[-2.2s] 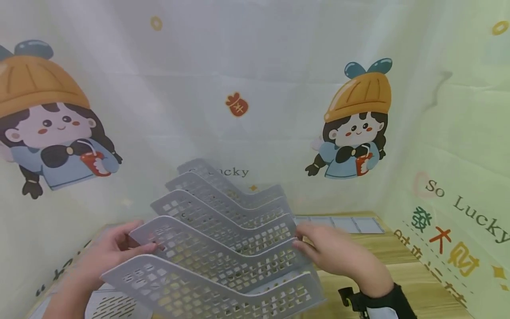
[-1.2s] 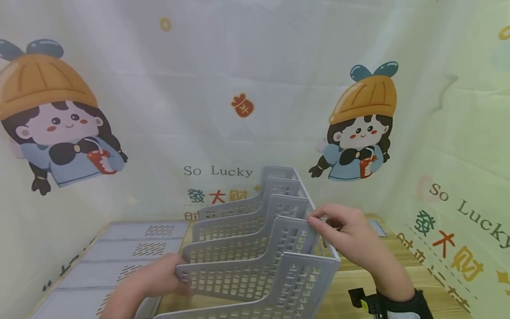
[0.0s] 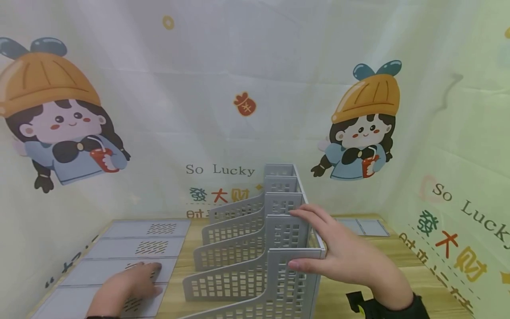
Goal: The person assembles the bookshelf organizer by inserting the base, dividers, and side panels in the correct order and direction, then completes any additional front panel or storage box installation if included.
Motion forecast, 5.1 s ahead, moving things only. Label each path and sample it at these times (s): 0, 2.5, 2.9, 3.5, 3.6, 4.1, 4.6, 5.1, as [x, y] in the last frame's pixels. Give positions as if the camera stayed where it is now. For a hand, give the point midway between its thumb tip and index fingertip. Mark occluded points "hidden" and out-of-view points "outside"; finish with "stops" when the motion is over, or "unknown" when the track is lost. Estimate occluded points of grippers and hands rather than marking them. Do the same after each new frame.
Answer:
right hand: [281, 229] [282, 230] [280, 229] [280, 233] [280, 235] [279, 241] [280, 251] [279, 258]

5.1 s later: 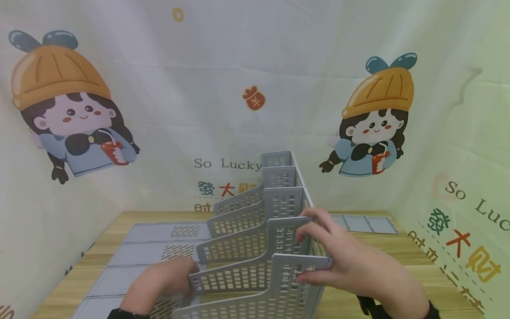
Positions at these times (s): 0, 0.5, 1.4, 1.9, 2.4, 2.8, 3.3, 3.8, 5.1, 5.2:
left hand: [195, 281] [191, 282] [192, 281] [191, 239] [205, 204] [207, 207] [208, 204] [209, 203] [209, 229] [208, 229]

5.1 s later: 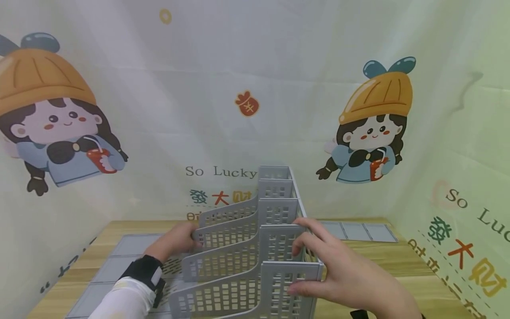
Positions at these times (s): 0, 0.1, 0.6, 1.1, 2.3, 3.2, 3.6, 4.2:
left hand: [201, 239] [201, 239] [200, 241] [193, 221] [184, 269] stops

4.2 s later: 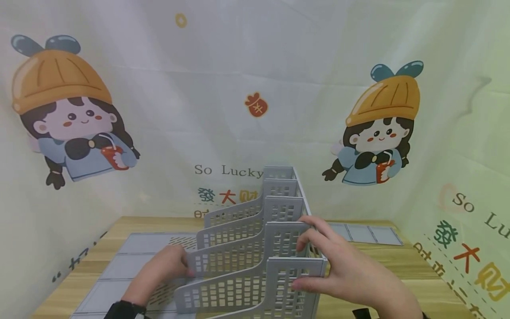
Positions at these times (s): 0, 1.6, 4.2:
left hand: [192, 266] [204, 225] [185, 300]

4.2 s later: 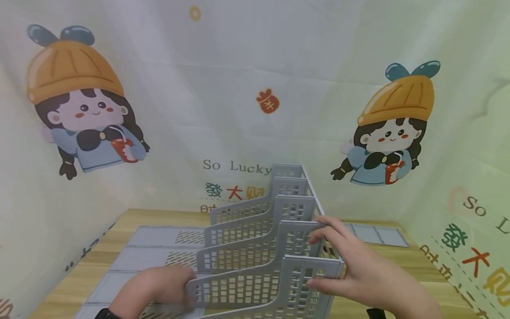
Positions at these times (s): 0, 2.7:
large gray slotted panel: [146, 264] [170, 275]
left hand: [192, 293] [135, 260]
right hand: [298, 257] [305, 233]

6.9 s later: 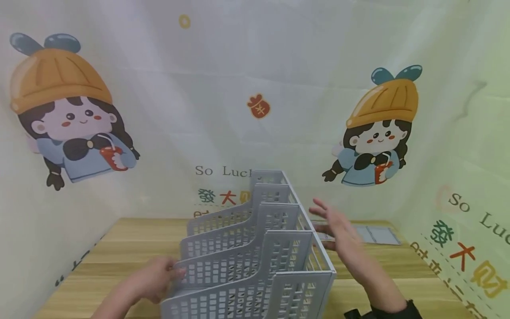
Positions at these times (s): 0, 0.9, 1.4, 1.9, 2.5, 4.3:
gray mesh divider rack: [251, 257] [236, 253] [250, 256] stops
large gray slotted panel: [227, 285] [165, 255] [204, 256] [202, 256] [198, 256] [198, 258]
left hand: [184, 263] [187, 204] [225, 181] [221, 162] [223, 162] [232, 176]
right hand: [303, 207] [296, 255] [281, 282] [281, 288] [279, 286] [331, 240]

